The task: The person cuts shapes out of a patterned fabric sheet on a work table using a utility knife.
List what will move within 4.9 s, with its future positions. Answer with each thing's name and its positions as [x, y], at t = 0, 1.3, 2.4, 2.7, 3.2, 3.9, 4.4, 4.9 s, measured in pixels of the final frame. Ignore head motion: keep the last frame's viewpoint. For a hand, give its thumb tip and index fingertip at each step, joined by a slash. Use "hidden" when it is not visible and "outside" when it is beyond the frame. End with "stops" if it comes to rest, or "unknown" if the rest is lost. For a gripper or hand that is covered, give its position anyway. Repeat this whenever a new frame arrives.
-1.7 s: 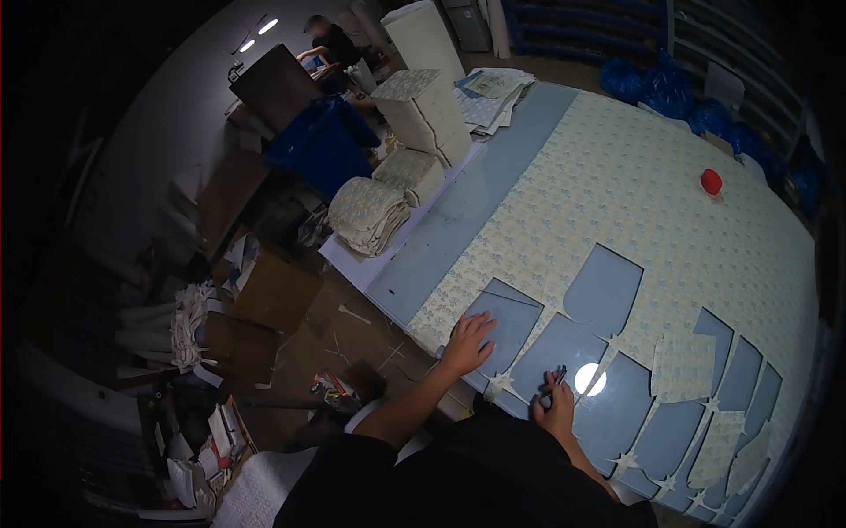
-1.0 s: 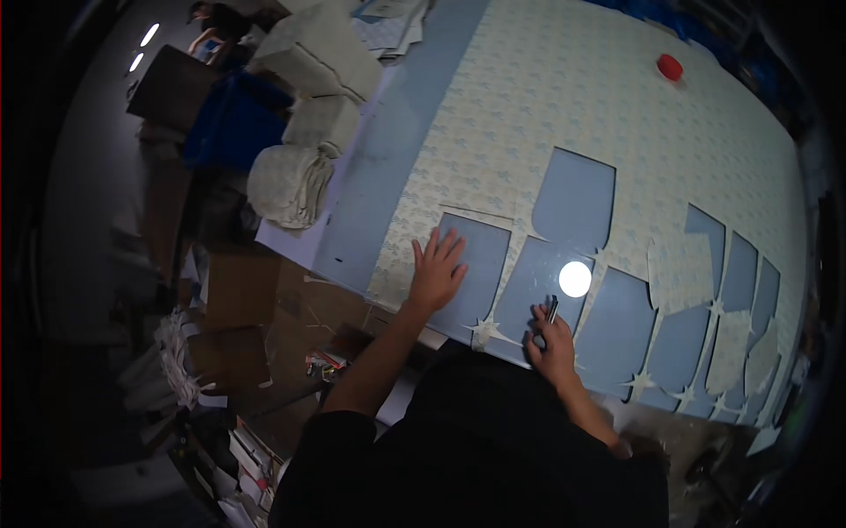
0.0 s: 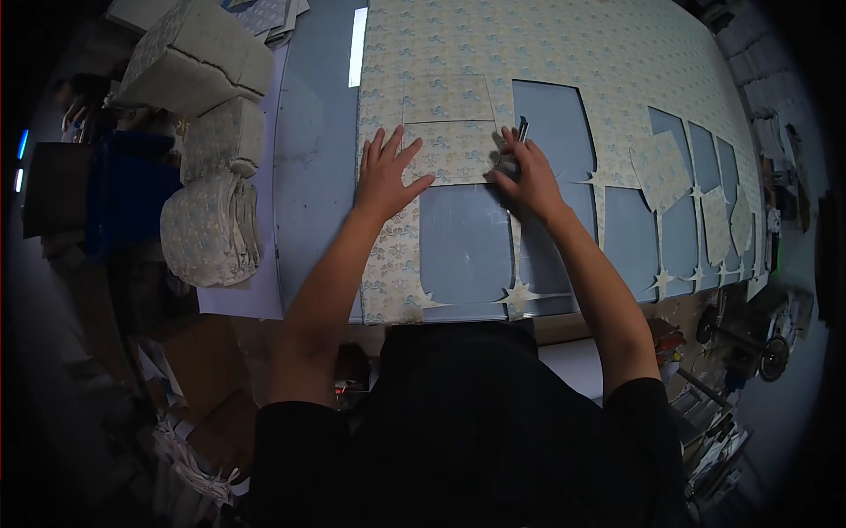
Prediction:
right hand: [497, 176]/[503, 145] [484, 184]/[497, 160] [497, 173]/[508, 158] stops

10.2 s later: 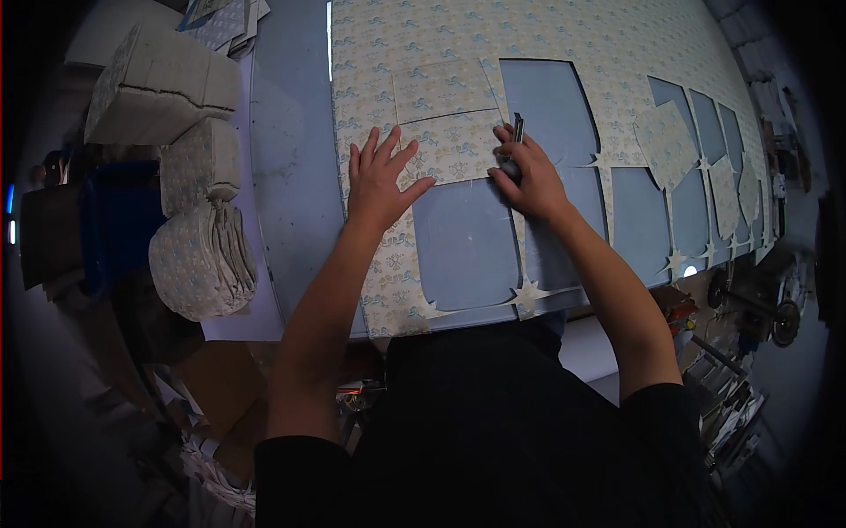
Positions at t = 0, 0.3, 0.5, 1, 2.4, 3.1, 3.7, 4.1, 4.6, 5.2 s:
utility knife: [517, 136] [517, 136] [516, 136] [516, 137] [521, 167] [518, 166] [528, 158] [523, 155] [525, 155] [531, 164]

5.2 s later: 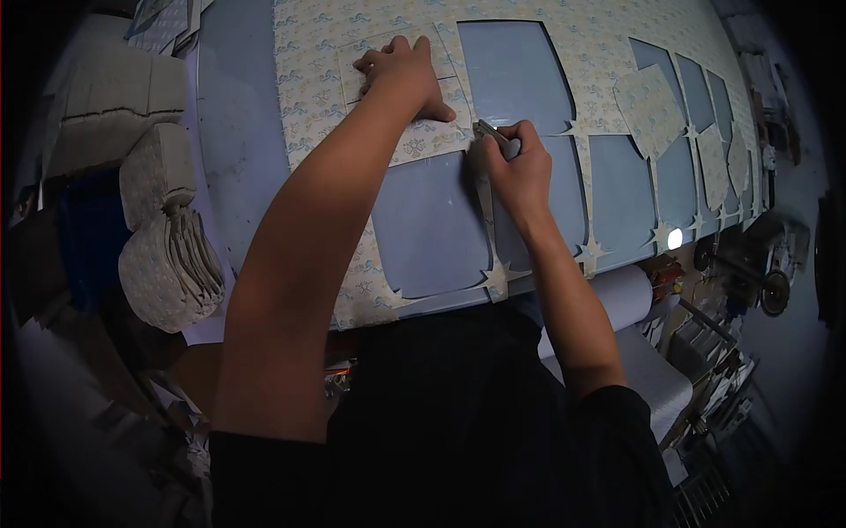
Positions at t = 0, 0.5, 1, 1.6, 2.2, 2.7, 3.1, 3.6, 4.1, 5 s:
utility knife: [496, 136] [492, 136] [491, 136] [487, 135] [489, 133] [465, 55] [446, 18] [453, 20] [389, 16] [493, 36]
left hand: [444, 115]/[415, 43] [447, 112]/[412, 38] [446, 110]/[412, 37] [450, 119]/[419, 37] [446, 111]/[412, 38] [443, 116]/[414, 36] [447, 118]/[413, 40] [445, 117]/[412, 40] [439, 119]/[414, 39] [443, 118]/[406, 71]
right hand: [488, 137]/[501, 137] [484, 135]/[499, 137] [483, 135]/[498, 138] [477, 133]/[494, 136] [479, 132]/[495, 132] [454, 59]/[471, 51] [437, 22]/[452, 13] [446, 26]/[458, 18] [390, 24]/[387, 14] [484, 47]/[487, 41]

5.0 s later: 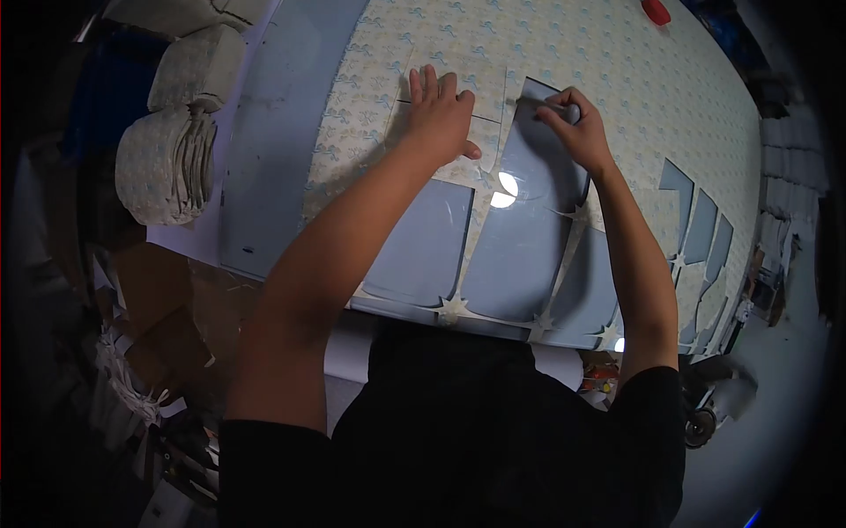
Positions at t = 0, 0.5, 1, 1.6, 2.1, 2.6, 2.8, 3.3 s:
utility knife: [551, 106] [500, 179] [500, 177] [491, 182] [447, 180] [421, 178] [408, 174] [406, 162]
left hand: [472, 153]/[463, 98] [449, 162]/[463, 99] unknown
right hand: [539, 111]/[544, 107] [504, 190]/[501, 179] [506, 182]/[501, 172] [494, 186]/[494, 176] [455, 183]/[452, 171] [429, 184]/[430, 173] [408, 180]/[408, 166] [402, 167]/[403, 148]

